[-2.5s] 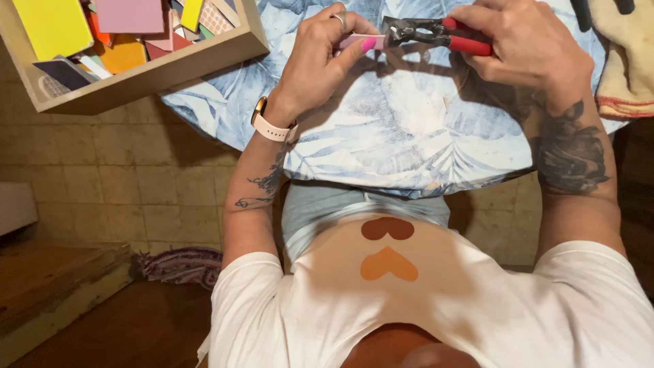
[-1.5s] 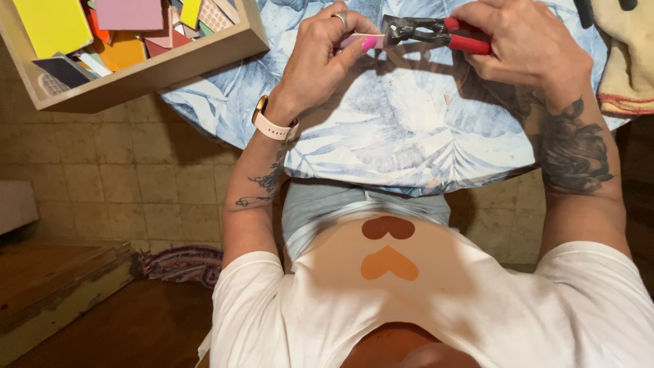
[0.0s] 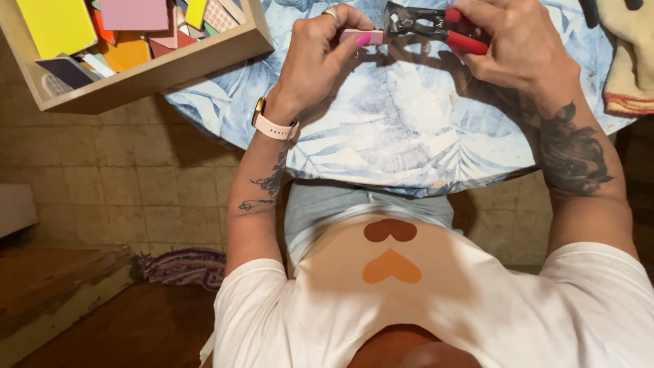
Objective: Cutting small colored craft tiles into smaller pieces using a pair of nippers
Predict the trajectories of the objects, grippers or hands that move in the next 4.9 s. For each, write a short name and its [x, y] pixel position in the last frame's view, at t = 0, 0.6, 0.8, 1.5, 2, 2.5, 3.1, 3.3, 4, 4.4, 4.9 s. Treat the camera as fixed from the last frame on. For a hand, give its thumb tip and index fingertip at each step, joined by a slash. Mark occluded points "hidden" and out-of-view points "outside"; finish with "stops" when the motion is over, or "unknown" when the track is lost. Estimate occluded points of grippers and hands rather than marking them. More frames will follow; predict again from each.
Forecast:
red-handled tile nippers: [434, 26] [430, 32] [429, 34] [424, 34] [430, 27] [426, 32] [426, 33] [425, 34] [426, 33] [424, 27] [432, 24]
left hand: [369, 32]/[370, 34] [369, 34]/[371, 41] [369, 36]/[371, 42] [355, 35]/[347, 38] [359, 32]/[359, 35] [368, 36]/[367, 40] [367, 36]/[365, 42] [364, 37]/[365, 42] [367, 35]/[367, 43] [361, 31]/[356, 35] [362, 32]/[364, 35]
right hand: [462, 43]/[455, 13] [457, 46]/[452, 21] [457, 48]/[453, 23] [469, 54]/[457, 23] [453, 44]/[446, 2] [454, 51]/[442, 6] [451, 50]/[440, 12] [455, 52]/[441, 13] [454, 50]/[450, 18] [460, 46]/[451, 10] [459, 43]/[442, 0]

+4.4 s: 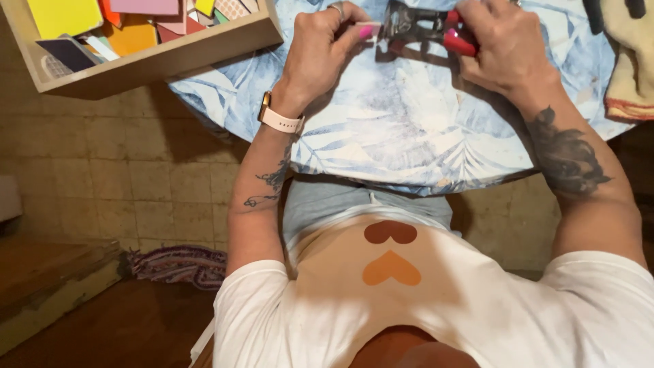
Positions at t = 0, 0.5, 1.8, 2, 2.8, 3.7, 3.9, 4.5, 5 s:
red-handled tile nippers: [432, 27] [441, 23] [434, 32] [434, 33] hidden outside outside outside outside
pink tile strip: [369, 29] [379, 30] [383, 36] [382, 36] [377, 32] hidden hidden hidden outside
left hand: [374, 26]/[368, 30] [375, 27]/[377, 30] [384, 34]/[382, 41] [383, 33]/[383, 41] [377, 29]/[379, 37] [412, 42]/[414, 47] [442, 70]/[431, 65] [337, 53]/[327, 59] outside
right hand: [467, 46]/[460, 10] [466, 43]/outside [464, 52]/[454, 19] [468, 51]/[456, 20] unknown

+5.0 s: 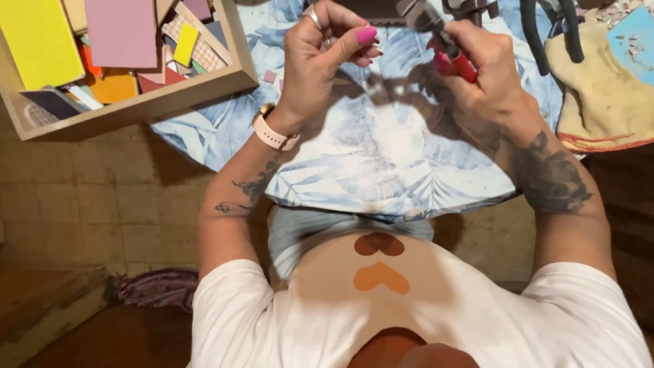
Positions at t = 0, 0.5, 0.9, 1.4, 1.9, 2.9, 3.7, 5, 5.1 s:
red-handled tile nippers: [439, 38] [423, 51] [420, 55] [420, 53] [414, 58] [413, 69] [415, 69] stops
pink tile strip: [366, 29] [349, 30] [364, 38] [358, 31] [361, 41] [365, 54] hidden [368, 62] [367, 62]
left hand: [369, 32]/[365, 31] [346, 32]/[345, 24] [358, 43]/[355, 41] [348, 36]/[352, 31] [361, 44]/[361, 43] [358, 53]/[348, 71] [360, 59]/[357, 71] [359, 60]/[349, 76] [359, 61]/[348, 76]
right hand: [441, 67]/[435, 43] [436, 72]/[433, 52] [435, 78]/[431, 54] [435, 77]/[432, 52] [432, 82]/[426, 47] [432, 91]/[420, 56] [434, 90]/[426, 64] [438, 98]/[420, 54] [438, 97]/[420, 54]

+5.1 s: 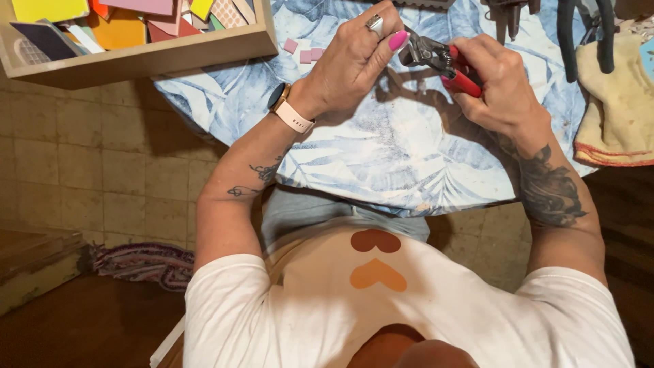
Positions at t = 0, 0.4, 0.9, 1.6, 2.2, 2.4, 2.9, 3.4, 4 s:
pink tile strip: [406, 36] [406, 40] [404, 39] [406, 45] [406, 49] [405, 48] [405, 49] [402, 52] [400, 57]
left hand: [399, 33]/[381, 51] [400, 37]/[383, 54] [400, 38]/[387, 53] [400, 43]/[386, 59] [399, 46]/[385, 62] [400, 45]/[385, 64] [401, 48]/[386, 63] stops
right hand: [461, 91]/[450, 43] [462, 89]/[450, 47] [463, 88]/[451, 48] [457, 85]/[450, 50] [460, 86]/[452, 57] [464, 90]/[452, 53] [467, 89]/[455, 60] [459, 85]/[443, 44] [459, 96]/[442, 46]

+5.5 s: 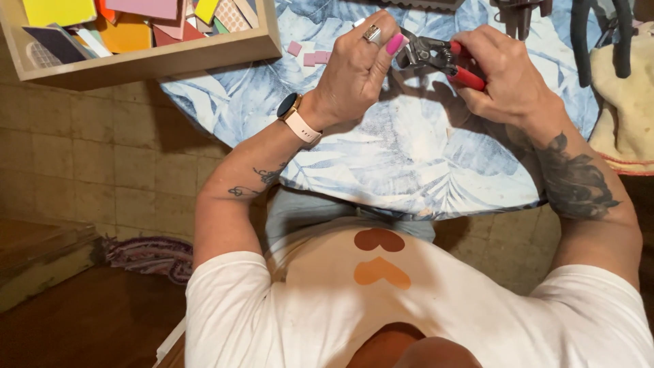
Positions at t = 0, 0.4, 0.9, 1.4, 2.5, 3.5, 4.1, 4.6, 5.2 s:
red-handled tile nippers: [442, 57] [442, 60] [445, 62] [443, 63] [446, 69] [448, 62] [446, 61] [447, 67] [445, 71]
pink tile strip: [404, 41] [403, 43] [401, 48] [399, 51] [399, 59] [404, 43] [400, 47] [400, 57] [395, 60]
left hand: [393, 38]/[387, 54] [394, 41]/[386, 59] [392, 43]/[378, 62] [394, 46]/[375, 62] [395, 55]/[385, 68] [392, 45]/[373, 64] [391, 42]/[370, 62] [395, 50]/[383, 64] [392, 53]/[377, 67]
right hand: [459, 81]/[453, 45] [463, 84]/[456, 54] [465, 85]/[452, 50] [463, 86]/[450, 43] [472, 86]/[459, 60] [467, 89]/[454, 50] [466, 84]/[453, 46] [469, 88]/[454, 51] [467, 89]/[452, 52]

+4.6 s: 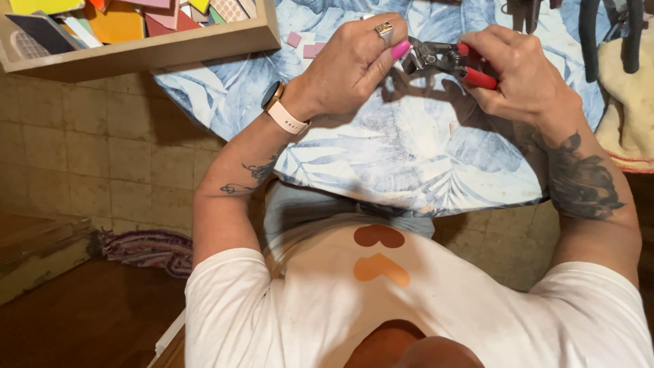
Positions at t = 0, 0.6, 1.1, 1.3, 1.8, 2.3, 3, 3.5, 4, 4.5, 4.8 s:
pink tile strip: [407, 50] [402, 53] [399, 57] [399, 59] [408, 41] [407, 41] [407, 50] [402, 58] [398, 62] [408, 36] [404, 37]
left hand: [403, 43]/[388, 57] [399, 46]/[382, 61] [397, 48]/[372, 64] [397, 51]/[378, 64] [401, 38]/[384, 55] [400, 36]/[385, 55] [400, 45]/[379, 63] [400, 51]/[384, 65] [398, 54]/[378, 65] [401, 40]/[381, 56] [397, 36]/[376, 56]

